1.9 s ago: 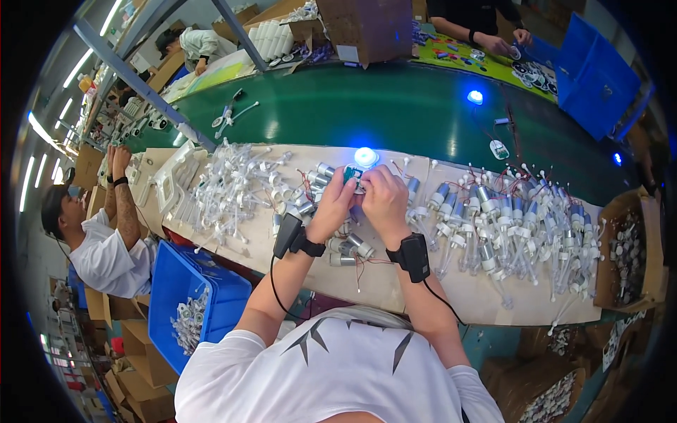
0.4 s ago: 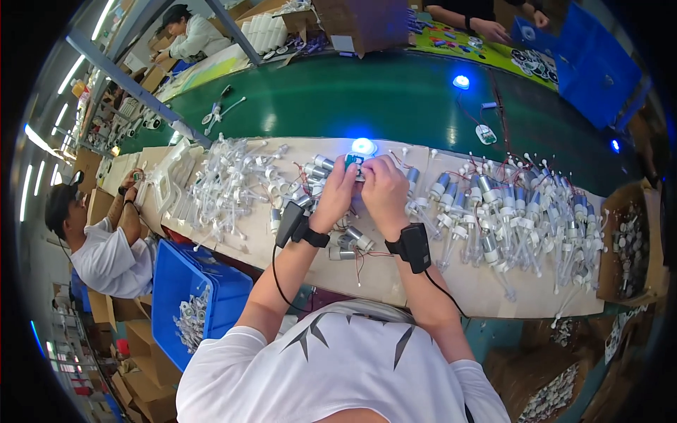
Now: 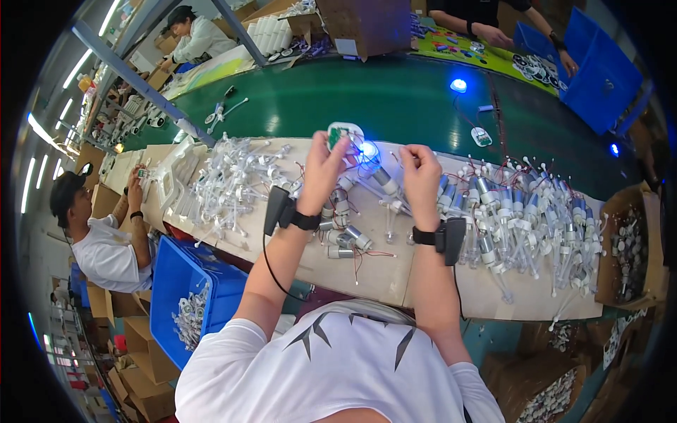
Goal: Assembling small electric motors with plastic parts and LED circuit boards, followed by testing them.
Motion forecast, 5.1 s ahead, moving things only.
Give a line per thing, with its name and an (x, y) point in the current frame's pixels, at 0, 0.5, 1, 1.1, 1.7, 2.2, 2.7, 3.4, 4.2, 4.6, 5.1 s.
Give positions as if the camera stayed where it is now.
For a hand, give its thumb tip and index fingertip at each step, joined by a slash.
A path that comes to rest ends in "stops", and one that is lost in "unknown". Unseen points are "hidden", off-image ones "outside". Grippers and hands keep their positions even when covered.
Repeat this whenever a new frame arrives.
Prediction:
green circuit board in white cover with wired LED: (344, 136) (313, 87) (297, 66) (295, 64) (281, 52) (263, 81) (242, 121) stops
silver motor with clear tube fitting: (385, 181) (349, 131) (327, 99) (317, 98) (303, 82) (278, 101) stops
silver motor with white cap and red wires: hidden hidden hidden hidden hidden hidden (306, 205) (277, 219) stops
silver motor with white cap and red wires: hidden hidden hidden hidden hidden hidden hidden (361, 264) (359, 245) (360, 196) (373, 194)
left hand: (348, 139)/(343, 140) (312, 83)/(309, 90) (296, 63)/(297, 69) (293, 60)/(295, 66) (282, 48)/(283, 53) (295, 90)/(289, 84) (303, 218)/(294, 202) (336, 260)/(332, 241) (348, 259)/(344, 243) (288, 229)/(286, 218) (239, 185)/(234, 188)
right hand: (401, 151)/(404, 152) (393, 162)/(399, 170) (393, 172)/(403, 173) (393, 174)/(402, 173) (394, 178)/(403, 175) (370, 185)/(377, 182) (342, 201)/(352, 194) (361, 253)/(366, 237) (366, 260)/(351, 230) (363, 215)/(359, 177) (375, 184)/(371, 172)

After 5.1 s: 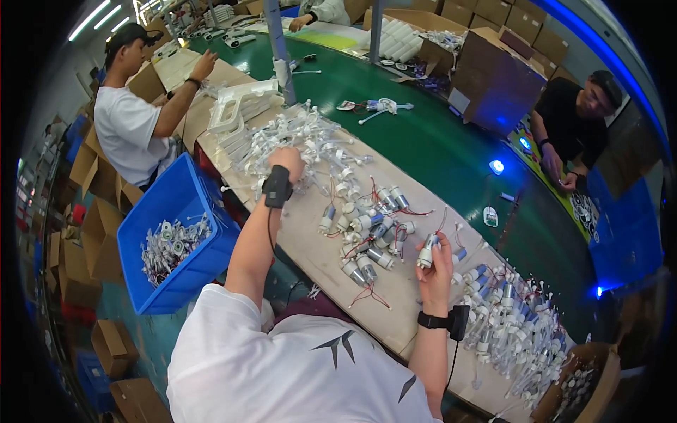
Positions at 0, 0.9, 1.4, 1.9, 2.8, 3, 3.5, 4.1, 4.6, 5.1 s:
silver motor with white cap and red wires: (428, 251) (433, 246) (440, 250) (443, 251) (436, 249) stops
white plastic fitting with clear tubes: hidden (388, 217) (414, 248) (409, 237) (390, 234) (391, 235) (390, 235) (396, 237) (400, 236) (396, 242)
left hand: (300, 160)/(292, 160) (385, 238)/(390, 220) (408, 260)/(408, 250) (407, 251)/(407, 245) (407, 246)/(409, 247) (408, 247)/(409, 248) (405, 248)/(404, 251) (411, 248)/(408, 249) (414, 245)/(414, 249) (413, 250)/(413, 253)
right hand: (438, 245)/(436, 231) (445, 245)/(439, 230) (445, 246)/(443, 230) (451, 245)/(447, 233) (443, 246)/(440, 238) (444, 246)/(442, 238) (433, 245)/(435, 239) (433, 245)/(435, 240) unknown

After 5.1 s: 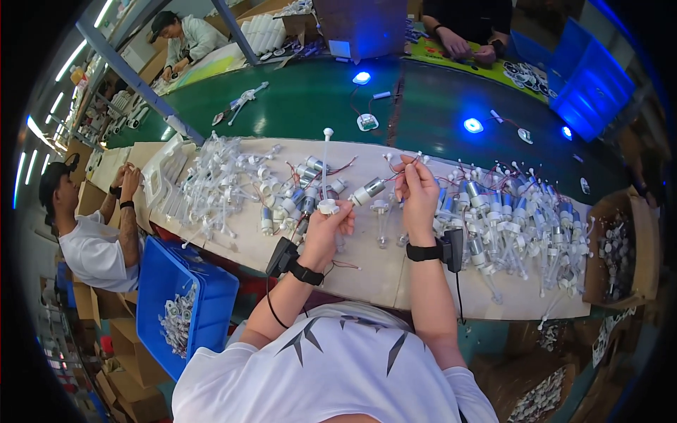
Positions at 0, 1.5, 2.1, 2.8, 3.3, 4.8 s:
silver motor with white cap and red wires: (367, 192) (372, 211) (366, 212) (366, 211) (366, 208) hidden
white plastic fitting with clear tubes: (328, 206) (356, 225) (350, 229) hidden hidden hidden
green circuit board in white cover with wired LED: (367, 122) (363, 117) (334, 96) (371, 180) (370, 178) (373, 183)
left hand: (348, 204)/(352, 207) (367, 126)/(342, 122) (330, 101)/(324, 100) (358, 172)/(359, 170) (366, 180)/(364, 172) (368, 185)/(362, 173)
right hand: (405, 167)/(398, 157) (369, 191)/(368, 189) (377, 181)/(377, 179) (378, 183)/(379, 181) stops

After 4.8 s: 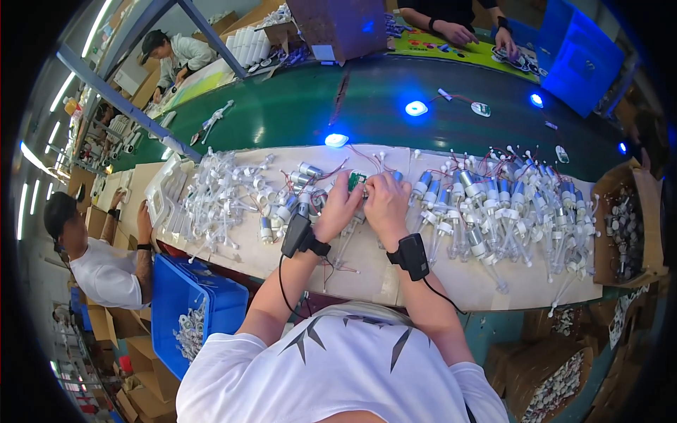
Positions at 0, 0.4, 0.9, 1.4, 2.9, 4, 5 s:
silver motor with white cap and red wires: hidden hidden hidden hidden hidden (358, 199) (292, 98)
white plastic fitting with clear tubes: hidden hidden hidden hidden hidden (345, 226) (306, 110)
green circuit board in white cover with wired LED: (357, 182) (358, 182) (360, 181) (362, 177) (359, 170) (346, 159) (261, 73)
left hand: (360, 184)/(354, 173) (358, 183)/(359, 177) (361, 186)/(357, 175) (360, 184)/(360, 171) (360, 173)/(359, 170) (353, 161)/(351, 160) (262, 69)/(263, 73)
right hand: (370, 185)/(370, 184) (370, 184)/(370, 184) (372, 186)/(371, 185) (375, 181)/(374, 180) (371, 177)/(370, 178) (380, 171)/(382, 170) (358, 192)/(360, 187)

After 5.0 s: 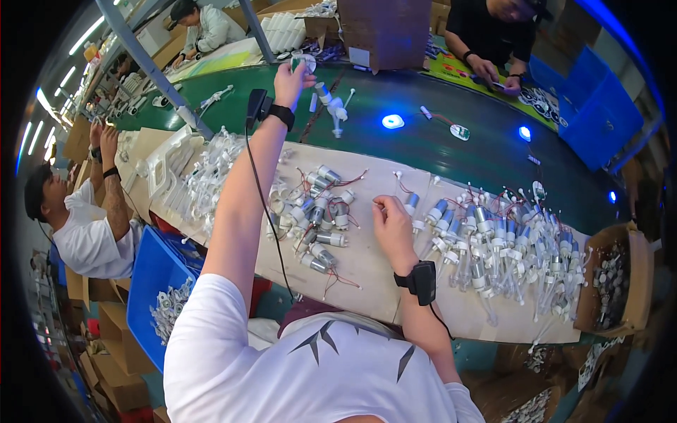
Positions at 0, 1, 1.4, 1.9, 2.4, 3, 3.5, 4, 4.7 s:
silver motor with white cap and red wires: (328, 98) (266, 107) stops
white plastic fitting with clear tubes: (340, 114) (284, 103) stops
green circuit board in white cover with wired LED: (303, 65) (246, 107) stops
silver motor with white cap and red wires: hidden (346, 176) (382, 170) (382, 195) (380, 195) (372, 195) (375, 193) (369, 198) (370, 198)
white plastic fitting with clear tubes: hidden hidden hidden hidden hidden (285, 144) (276, 152) (344, 210) (334, 210)
left hand: (303, 61)/(302, 65) (256, 196)/(256, 187) (246, 166)/(250, 156) (240, 185)/(249, 176) (246, 149)/(248, 139) (292, 148)/(283, 141) (252, 122)/(257, 127) (338, 190)/(326, 182) (323, 200)/(325, 193)
right hand: (376, 207)/(378, 202) (347, 182)/(360, 182) (385, 173)/(376, 181) (383, 198)/(376, 203) (382, 202)/(377, 202) (376, 202)/(370, 199) (377, 200)/(371, 199) (359, 209)/(366, 193) (367, 209)/(373, 187)

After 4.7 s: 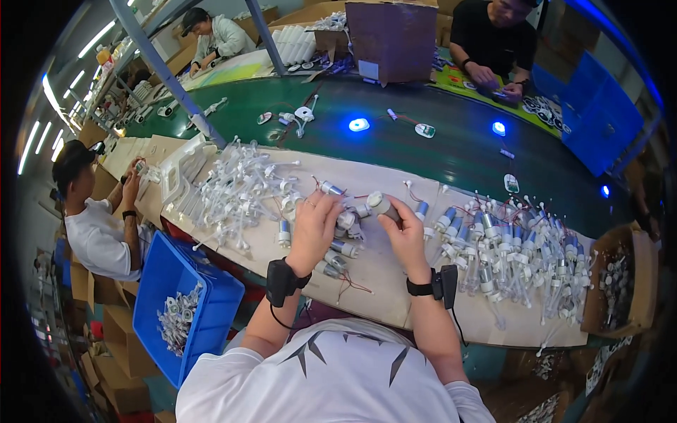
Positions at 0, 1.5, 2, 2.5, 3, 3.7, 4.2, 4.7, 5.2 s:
silver motor with white cap and red wires: (382, 206) (367, 221) (372, 218) (404, 183) (406, 177) (403, 172) (399, 179) hidden hidden
white plastic fitting with clear tubes: (347, 218) (340, 224) (341, 231) (361, 202) (379, 176) (388, 166) (390, 170) (392, 159) (390, 170)
green circuit board in white cover with wired LED: (425, 130) (425, 130) (425, 130) (425, 130) (425, 130) (396, 125) (399, 135) (389, 146) (373, 179)
left hand: (336, 209)/(339, 202) (342, 221)/(345, 216) (351, 218)/(353, 215) (380, 189)/(379, 182) (383, 172)/(383, 168) (385, 131)/(387, 122) (389, 142)/(388, 128) (382, 149)/(380, 146) (363, 176)/(366, 179)
right hand: (379, 217)/(385, 196) (369, 228)/(370, 213) (373, 226)/(374, 211) (430, 183)/(419, 177) (434, 165)/(430, 161) (415, 169)/(417, 167) (399, 172)/(401, 171) (389, 171)/(391, 170) (376, 187)/(378, 186)

